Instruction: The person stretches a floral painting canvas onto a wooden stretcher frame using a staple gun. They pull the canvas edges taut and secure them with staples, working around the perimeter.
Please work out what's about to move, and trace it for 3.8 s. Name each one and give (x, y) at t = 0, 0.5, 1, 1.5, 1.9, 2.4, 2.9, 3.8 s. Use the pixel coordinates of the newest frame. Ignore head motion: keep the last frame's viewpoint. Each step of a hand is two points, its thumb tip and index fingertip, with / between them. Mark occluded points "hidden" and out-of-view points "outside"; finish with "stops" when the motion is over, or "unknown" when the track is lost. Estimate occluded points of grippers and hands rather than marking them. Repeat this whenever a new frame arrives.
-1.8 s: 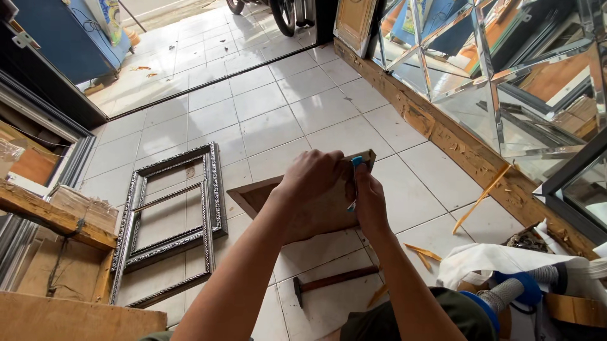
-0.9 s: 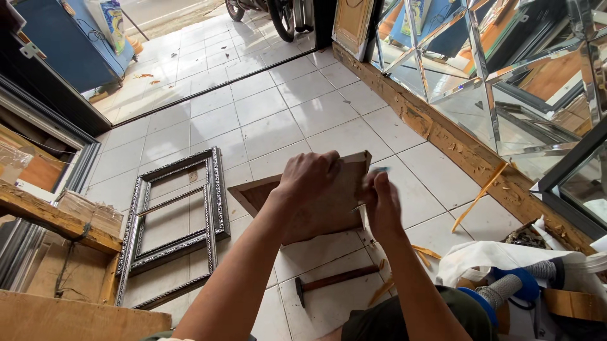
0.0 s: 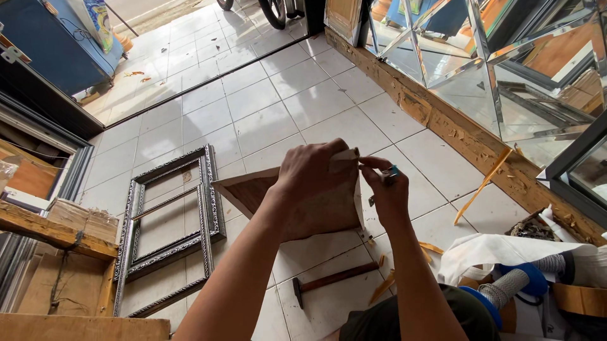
floral painting canvas on board: (299, 197) (298, 199) (297, 200) (302, 201) (301, 221) (295, 221) (300, 219) (302, 215)
blue and silver stapler: (384, 183) (375, 169) (373, 170) (326, 177) (293, 210) (306, 222) (279, 222) (274, 236)
left hand: (346, 165)/(340, 157) (343, 163)/(342, 150) (347, 159)/(350, 152) (231, 213)/(234, 201) (246, 232)/(253, 231) (255, 224)/(253, 226) stops
right hand: (360, 168)/(363, 160) (354, 163)/(357, 162) (353, 165)/(361, 165) (304, 176)/(311, 172) (283, 214)/(286, 204) (284, 207)/(295, 217) (261, 217)/(264, 226) (273, 222)/(267, 239)

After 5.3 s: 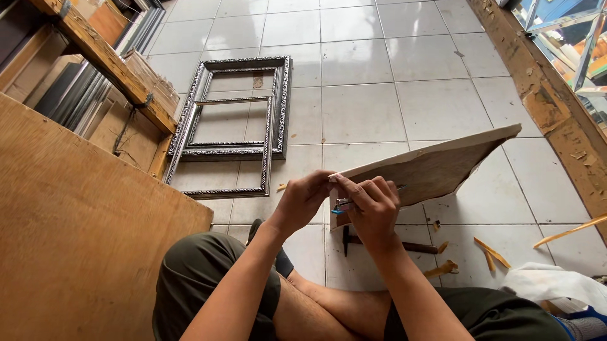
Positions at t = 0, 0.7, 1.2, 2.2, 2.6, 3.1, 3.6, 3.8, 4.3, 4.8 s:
floral painting canvas on board: (415, 176) (417, 179) (413, 179) (410, 173) (406, 171) (393, 183) (369, 196) stops
blue and silver stapler: (343, 207) (370, 181) (341, 191) (338, 190) (336, 190) (462, 195) (475, 184) (481, 185) (467, 177) (465, 177)
left hand: (328, 186)/(338, 177) (329, 186)/(333, 185) (326, 184)/(332, 184) (332, 193)/(333, 186) (332, 197)/(334, 183) (312, 179)/(311, 178) (305, 188)/(308, 166) (410, 174)/(418, 162) (442, 164)/(440, 166) (435, 179)/(453, 157)
right hand: (346, 191)/(338, 179) (346, 176)/(361, 188) (345, 192)/(340, 196) (344, 184)/(345, 191) (340, 180)/(338, 190) (468, 174)/(462, 183) (474, 161)/(459, 162) (469, 170)/(457, 161) (455, 166)/(448, 170) (447, 174)/(460, 170)

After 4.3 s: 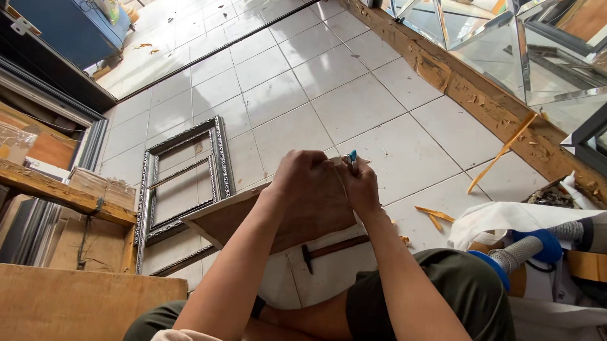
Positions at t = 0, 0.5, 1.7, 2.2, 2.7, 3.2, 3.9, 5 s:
floral painting canvas on board: (280, 210) (276, 213) (272, 218) (270, 217) (272, 217) (268, 220) (262, 223) (267, 207)
blue and silver stapler: (353, 165) (348, 167) (358, 169) (362, 169) (336, 186) (337, 191) (336, 181) (237, 196)
left hand: (325, 164)/(326, 166) (321, 179)/(326, 156) (327, 171)/(327, 165) (330, 169)/(327, 165) (329, 169)/(328, 164) (330, 171)/(324, 167) (313, 163)/(311, 156) (212, 197)/(220, 192)
right hand: (338, 161)/(337, 165) (334, 170)/(340, 162) (336, 163)/(341, 154) (354, 165)/(352, 166) (342, 169)/(334, 180) (342, 166)/(331, 190) (354, 159)/(325, 159) (239, 193)/(230, 207)

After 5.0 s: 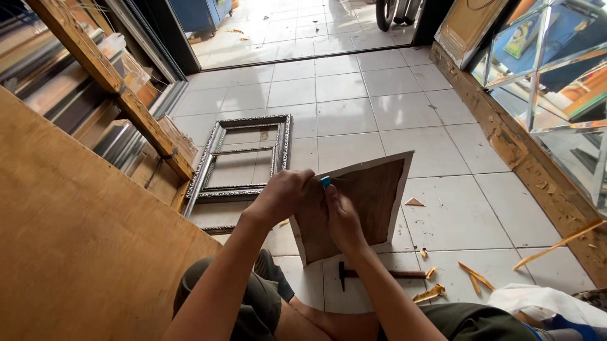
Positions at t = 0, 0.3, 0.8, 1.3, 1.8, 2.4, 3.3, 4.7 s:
floral painting canvas on board: (351, 208) (345, 206) (343, 213) (352, 214) (354, 161) (359, 196) (350, 201) (363, 204)
blue and silver stapler: (327, 189) (320, 187) (325, 208) (411, 202) (408, 215) (425, 220) (399, 190) (384, 193)
left hand: (310, 182)/(314, 180) (308, 184)/(305, 182) (311, 184)/(305, 184) (391, 177)/(389, 177) (329, 119)/(337, 109) (332, 135)/(328, 146) (376, 184)/(375, 188) (373, 191)/(371, 189)
right hand: (332, 187)/(316, 196) (326, 183)/(316, 186) (340, 182)/(330, 185) (420, 179)/(401, 192) (384, 207)/(393, 216) (431, 201)/(427, 198) (401, 184)/(390, 187) (385, 192)/(377, 197)

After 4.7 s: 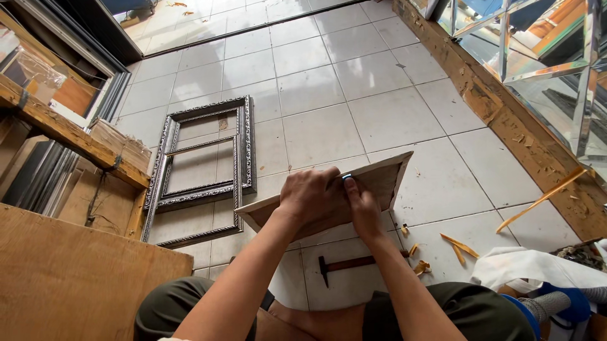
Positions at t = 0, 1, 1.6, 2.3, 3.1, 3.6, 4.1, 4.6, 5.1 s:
floral painting canvas on board: (327, 199) (361, 195) (355, 187) (363, 172) (336, 197) (323, 206) (293, 221) stops
blue and silver stapler: (348, 184) (336, 204) (378, 206) (357, 281) stops
left hand: (336, 183)/(335, 180) (313, 190)/(315, 188) (301, 194)/(301, 188) (323, 258)/(327, 240) (267, 198)/(284, 213) (248, 198)/(275, 197) (285, 208)/(266, 185) (316, 210)/(304, 192) (327, 199)/(321, 189)
right hand: (350, 181)/(344, 185) (338, 193)/(328, 208) (362, 197)/(369, 197) (355, 219)/(350, 211) (411, 178)/(397, 190) (378, 189)/(364, 194) (370, 234)/(342, 231) (376, 193)/(365, 200) (346, 190)/(346, 192)

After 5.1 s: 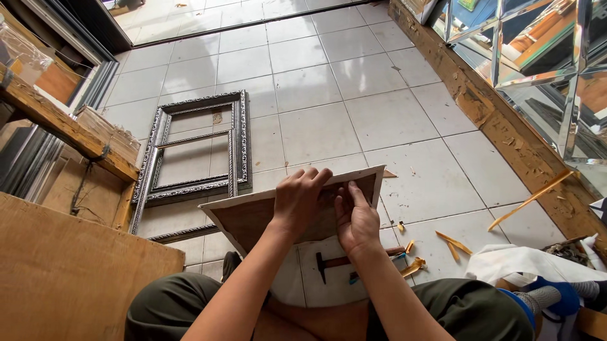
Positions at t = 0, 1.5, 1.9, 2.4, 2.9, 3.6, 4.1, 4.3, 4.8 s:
blue and silver stapler: (357, 276) (357, 276) (357, 276) (357, 276) (357, 276) (366, 276) (357, 206) stops
left hand: (331, 191)/(325, 181) (335, 189)/(324, 186) (331, 195)/(325, 186) (325, 190)/(323, 180) (337, 179)/(338, 175) (340, 177)/(331, 183) (340, 182)/(332, 184) (341, 182)/(333, 185) (342, 187)/(334, 189)
right hand: (351, 182)/(350, 184) (348, 174)/(349, 184) (350, 176)/(356, 186) (350, 175)/(356, 188) (347, 171)/(349, 182) (353, 275)/(352, 267) (362, 185)/(346, 201) (357, 184)/(344, 207) (358, 188)/(345, 208)

